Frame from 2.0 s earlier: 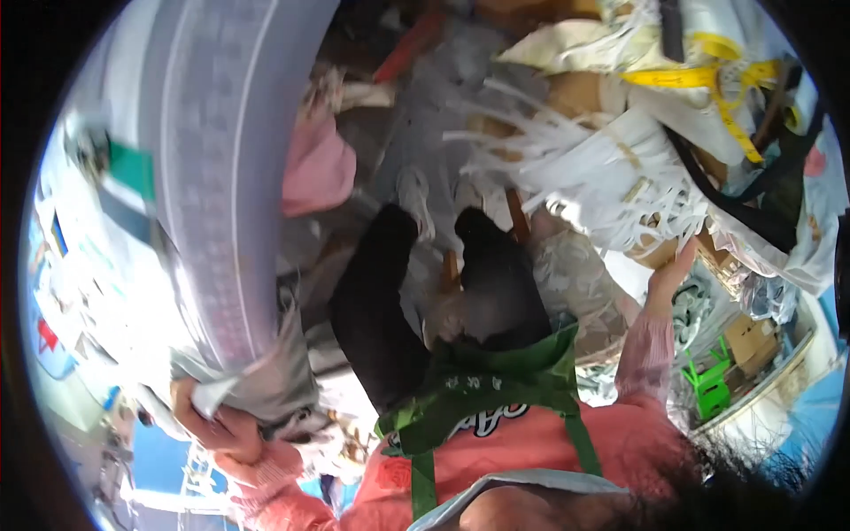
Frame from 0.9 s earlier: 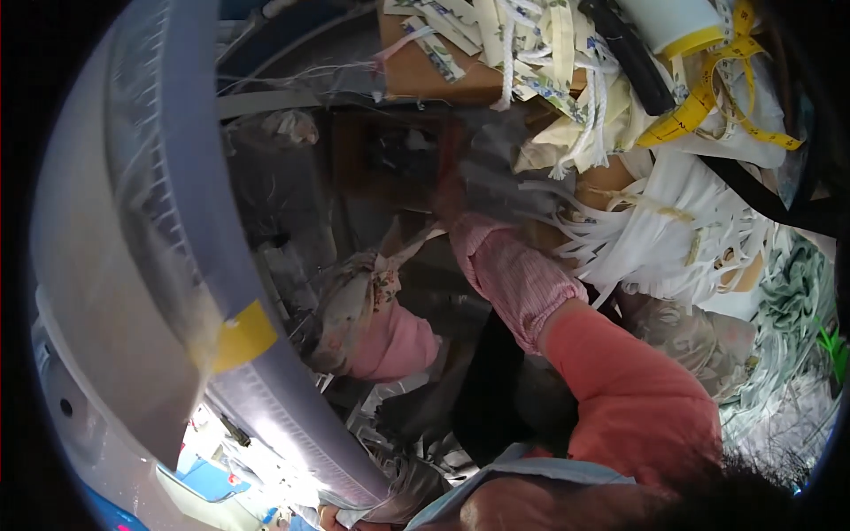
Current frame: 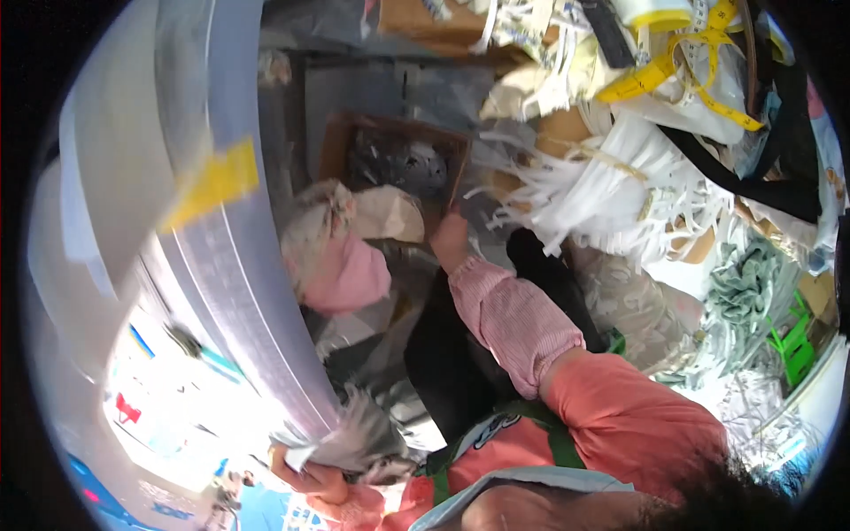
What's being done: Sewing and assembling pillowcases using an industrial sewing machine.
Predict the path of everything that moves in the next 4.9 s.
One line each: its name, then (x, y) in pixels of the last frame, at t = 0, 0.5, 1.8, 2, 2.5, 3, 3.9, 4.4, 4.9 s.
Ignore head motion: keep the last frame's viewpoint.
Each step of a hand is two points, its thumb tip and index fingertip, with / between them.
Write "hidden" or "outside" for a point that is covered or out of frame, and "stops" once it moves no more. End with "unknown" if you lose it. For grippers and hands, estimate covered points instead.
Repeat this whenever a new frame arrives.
open cardboard box: (394, 166) (429, 251) (439, 289) (442, 283) (438, 294) (435, 296) (431, 292) stops
light gray pillowcase fabric: (343, 438) (346, 448) (355, 450) stops
left hand: (297, 459)/(278, 446) (337, 474)/(317, 460) (468, 282)/(466, 282) (449, 287)/(446, 285) (453, 267)/(453, 263) (440, 269)/(443, 242) (453, 287)/(450, 276) (461, 280)/(453, 271) (477, 278)/(475, 261)
right hand: (433, 216)/(447, 205) (474, 271)/(479, 259) (499, 309)/(497, 295) (496, 309)/(495, 301) (497, 311)/(493, 297) (496, 313)/(494, 296) (493, 313)/(491, 297) stops

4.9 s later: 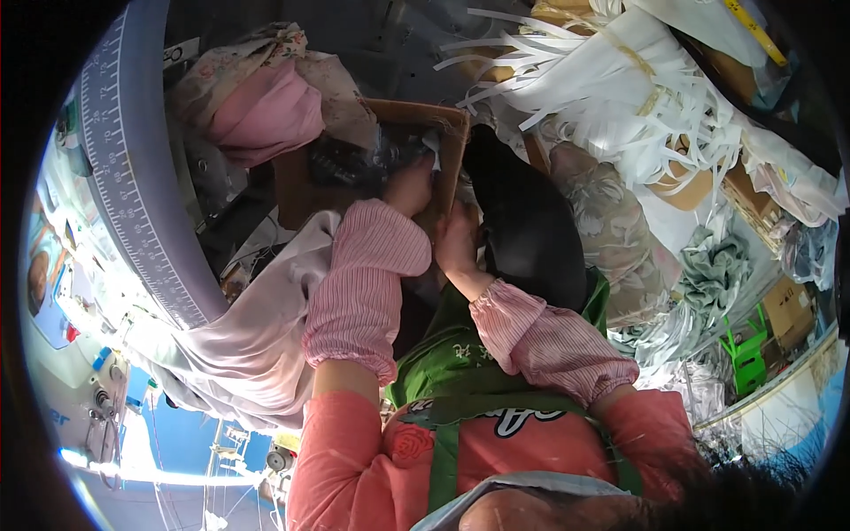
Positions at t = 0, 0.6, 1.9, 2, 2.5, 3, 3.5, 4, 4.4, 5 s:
open cardboard box: (372, 162) (381, 162) (364, 146) (360, 145) (384, 123) (377, 62) (390, 29) (358, 6) stops
left hand: (432, 180)/(434, 162) (350, 141)/(343, 139) (403, 233)/(396, 206) (401, 251)/(396, 222) (362, 277)/(362, 251) (376, 258)/(379, 236) (370, 260)/(373, 238) (369, 257)/(375, 237) (362, 256)/(368, 236) (499, 176)/(512, 149)
right hand: (440, 218)/(442, 204) (437, 218)/(439, 206) (417, 207)/(425, 181) (413, 208)/(419, 183) (430, 195)/(437, 177) (404, 115)/(419, 109) (396, 62)/(397, 68) (426, 124)/(422, 120) (609, 239)/(634, 220) (569, 273)/(613, 254)

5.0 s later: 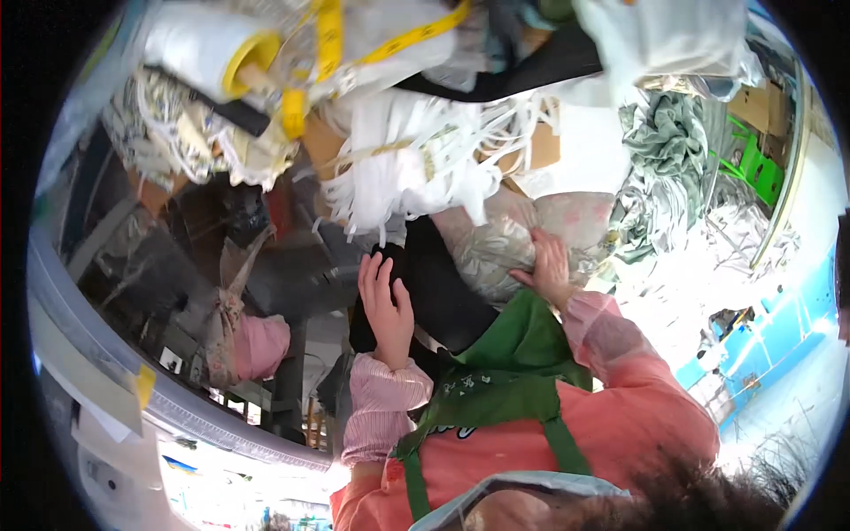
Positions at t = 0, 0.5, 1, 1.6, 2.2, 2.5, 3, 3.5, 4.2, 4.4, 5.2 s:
wooden stool topped with white ribbons: (432, 157) (432, 157) (424, 139) (496, 132) (560, 123) (570, 126) (600, 118) (579, 136) (574, 141) (552, 133) (389, 149)
left hand: (395, 279)/(388, 258) (363, 198)/(324, 177) (354, 152)/(314, 141) (448, 165)/(390, 143) (549, 190)/(477, 136) (559, 207)/(494, 140) unknown
right hand: (513, 272)/(532, 235) (511, 250)/(531, 220) (521, 88)/(525, 96) (593, 95)/(580, 98) (666, 106)/(652, 98) (672, 112)/(664, 101) (680, 110)/(663, 101) (684, 111)/(667, 101) (680, 110)/(662, 100) (668, 113)/(650, 104) (505, 102)/(511, 111)

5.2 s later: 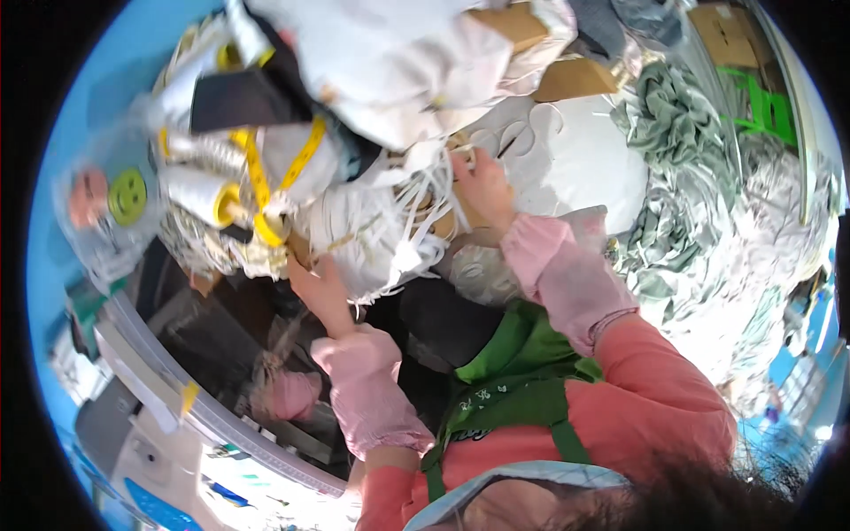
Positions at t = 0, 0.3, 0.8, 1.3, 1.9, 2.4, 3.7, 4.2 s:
wooden stool topped with white ribbons: (379, 226) (476, 205) (385, 222) stops
loose white ribbon strips: (502, 138) (502, 138) (502, 138) (497, 143) (509, 132) (481, 154) (541, 338) (320, 503)
left hand: (326, 252)/(300, 243) (527, 91)/(539, 63) (507, 51)/(535, 44) (498, 48)/(528, 47) (502, 49)/(529, 41) (508, 48)/(529, 39) (549, 363)/(486, 296) (354, 481)/(349, 464)
right hand: (453, 157)/(469, 161) (451, 166)/(462, 154) (498, 152)/(500, 162) (488, 145)/(502, 146) (524, 123)/(530, 122) (484, 189)/(482, 188) (537, 335)/(526, 336) (344, 487)/(342, 467)

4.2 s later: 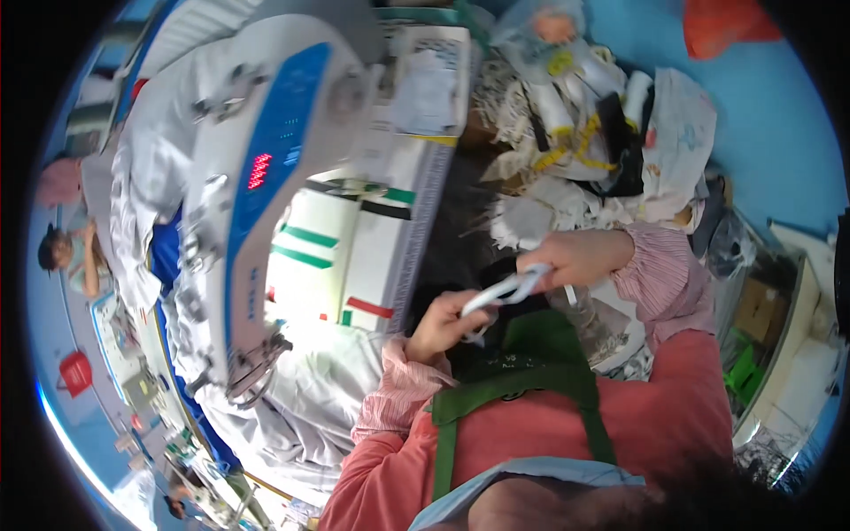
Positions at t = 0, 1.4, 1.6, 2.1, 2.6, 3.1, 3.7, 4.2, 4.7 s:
light gray pillowcase fabric: (305, 398) (305, 398) (305, 398) (305, 398) (305, 398) (305, 398) (305, 398) (331, 392) (379, 412)
loose white ribbon strips: (505, 289) (295, 191) hidden hidden hidden hidden hidden hidden hidden
black-handled screwdriver: hidden (516, 207) (461, 115) (437, 92) stops
left hand: (485, 311)/(495, 297) (279, 179)/(255, 182) (335, 265)/(296, 255) (480, 407)/(475, 406) (484, 376)/(484, 374) (486, 382)/(486, 381) (435, 421)/(426, 416) (328, 400)/(302, 406) (301, 415)/(284, 416)
right hand: (534, 292)/(533, 283) (512, 208)/(491, 169) (455, 117)/(444, 75) (534, 223)/(529, 220) (599, 267)/(599, 266) (574, 225)/(573, 222) (510, 235)/(503, 226) (416, 367)/(395, 355) (531, 431)/(519, 429)

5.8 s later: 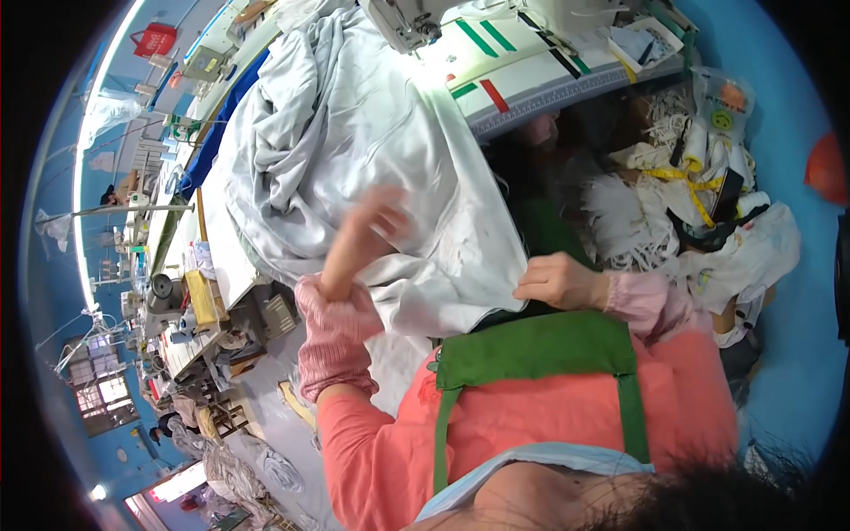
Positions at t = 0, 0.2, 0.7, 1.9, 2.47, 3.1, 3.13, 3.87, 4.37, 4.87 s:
light gray pillowcase fabric: (412, 206) (397, 182) (392, 186) (378, 184) (374, 164) stops
left hand: (397, 236)/(399, 217) (356, 169)/(333, 154) (339, 144)/(316, 135) (309, 82)/(297, 81) (339, 100)/(319, 91) (334, 38)/(333, 32) (331, 27)/(331, 21) outside (388, 1)/outside outside
right hand: (529, 296)/(525, 293) (525, 285)/(523, 278) (510, 242)/(504, 234) (465, 122)/(453, 115) (463, 109)/(449, 105) (602, 83)/(600, 67) (613, 48)/(611, 31) unknown

